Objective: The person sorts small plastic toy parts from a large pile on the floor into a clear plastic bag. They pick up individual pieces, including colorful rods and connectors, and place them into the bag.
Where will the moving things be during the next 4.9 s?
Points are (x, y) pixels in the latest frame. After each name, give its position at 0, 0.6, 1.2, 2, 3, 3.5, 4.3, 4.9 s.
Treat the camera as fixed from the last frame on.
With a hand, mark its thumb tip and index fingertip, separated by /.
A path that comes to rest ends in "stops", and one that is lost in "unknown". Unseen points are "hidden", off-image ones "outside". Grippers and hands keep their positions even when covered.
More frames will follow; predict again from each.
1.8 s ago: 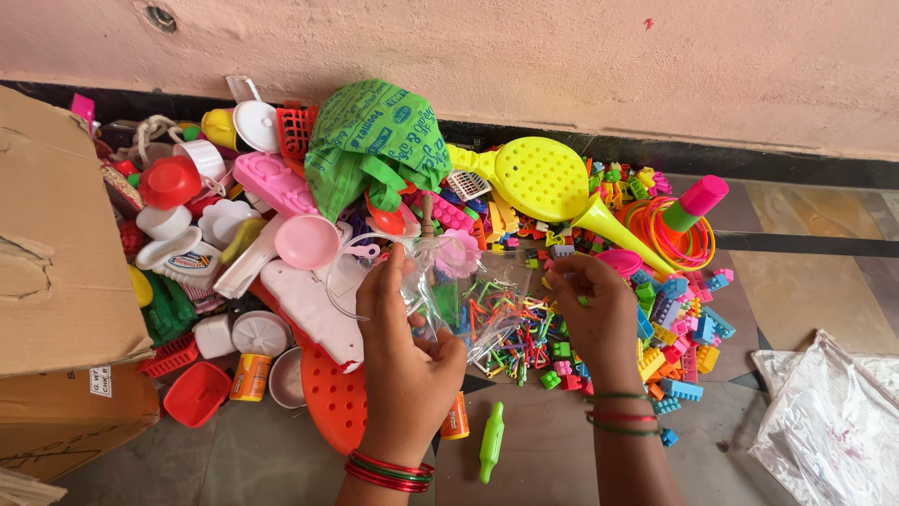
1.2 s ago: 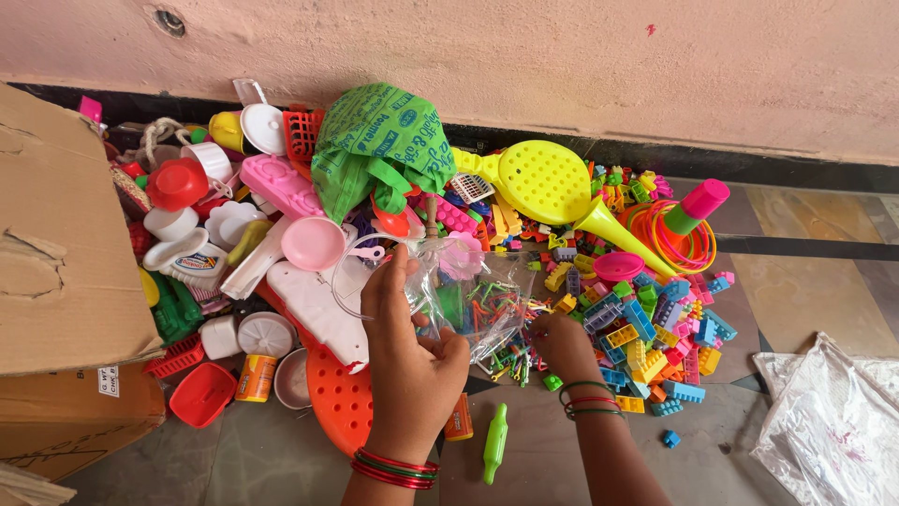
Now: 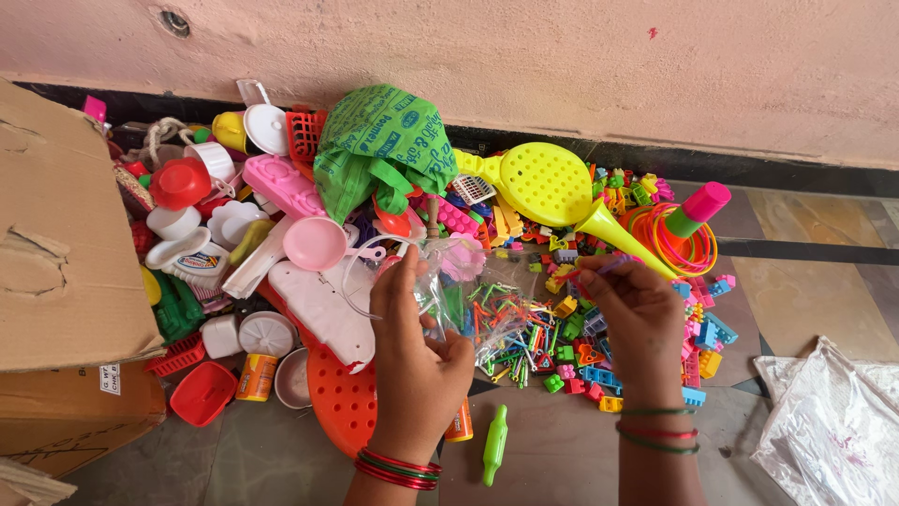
clear plastic bag: (461, 302) (459, 304) (459, 303) (466, 304) (482, 342) (475, 341) (480, 345) (484, 340)
purple toy rod: (601, 268) (513, 327) hidden hidden hidden hidden hidden hidden
blue toy rod: hidden hidden hidden hidden (534, 301) (530, 318) (525, 335) (515, 332)
left hand: (449, 334)/(408, 248) (459, 336)/(419, 250) (441, 326)/(396, 245) (442, 324)/(405, 248) (525, 342)/(507, 325) (505, 329)/(505, 314) (497, 350)/(505, 327) (489, 348)/(485, 335)
right hand: (588, 278)/(589, 266) (492, 328)/(497, 283) (567, 286)/(574, 271) (531, 338)/(548, 326) (541, 338)/(539, 312) (509, 345)/(509, 332) (542, 354)/(518, 338) (512, 362)/(506, 347)

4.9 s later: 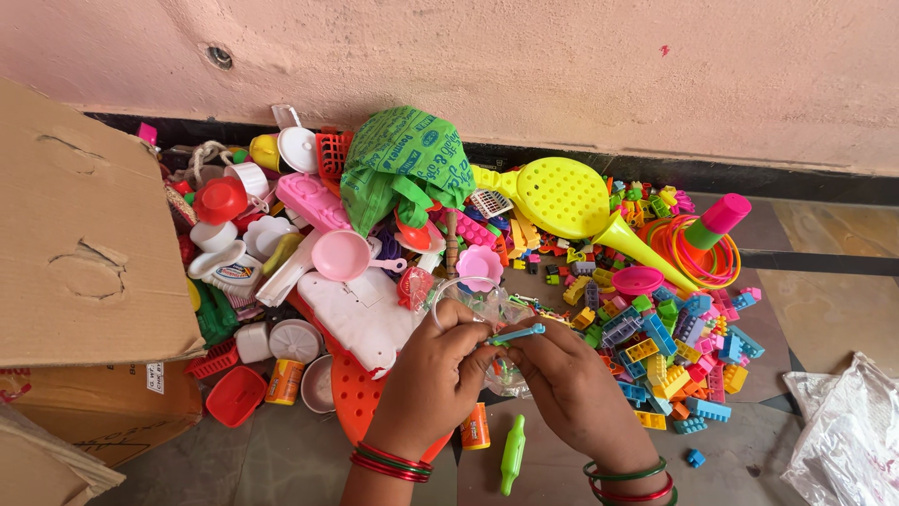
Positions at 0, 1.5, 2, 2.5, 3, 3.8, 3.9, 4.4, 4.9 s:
blue toy rod: (517, 333) (469, 305) (506, 310) (508, 342) (483, 301) (504, 336) (458, 312) (446, 284) (521, 336)
left hand: (492, 347)/(489, 335) (450, 326)/(451, 322) (491, 338)/(482, 335) (484, 361)/(485, 352) (477, 329)/(466, 325) (492, 360)/(476, 354) (440, 336)/(438, 338) (455, 315)/(442, 335) (515, 365)/(488, 350)
right hand: (515, 361)/(509, 347) (534, 344)/(530, 329) (504, 364)/(509, 330) (534, 368)/(512, 352) (526, 357)/(520, 340) (529, 377)/(501, 348) (531, 376)/(499, 345) (520, 351)/(512, 331) (524, 351)/(532, 307)

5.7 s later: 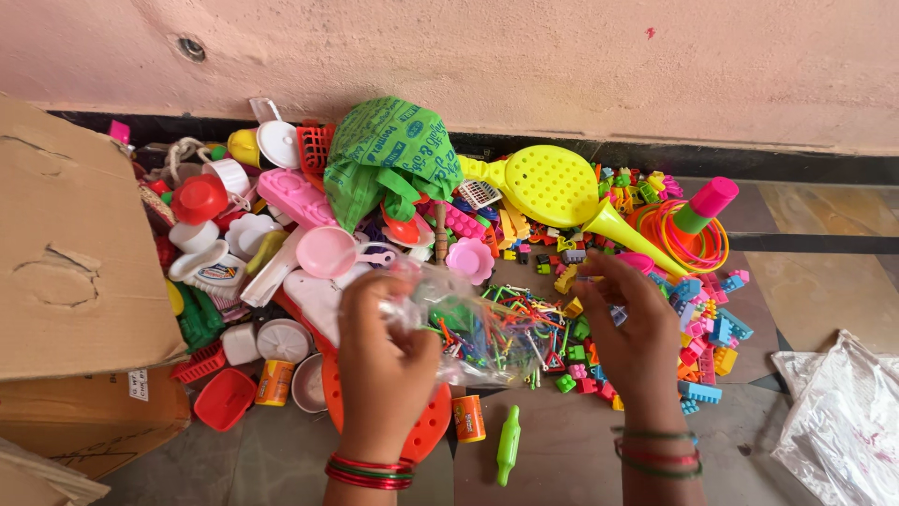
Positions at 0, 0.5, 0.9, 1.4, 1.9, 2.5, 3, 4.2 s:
left hand: (419, 329)/(404, 284) (394, 320)/(368, 274) (409, 322)/(387, 270) (440, 341)/(431, 273) (416, 329)/(403, 269) stops
right hand: (583, 289)/(594, 258) (544, 346)/(539, 338) (561, 292)/(572, 275) (513, 330)/(519, 313) (529, 321)/(532, 309) (535, 310)/(544, 297) (503, 335)/(516, 310) (526, 325)/(539, 313)

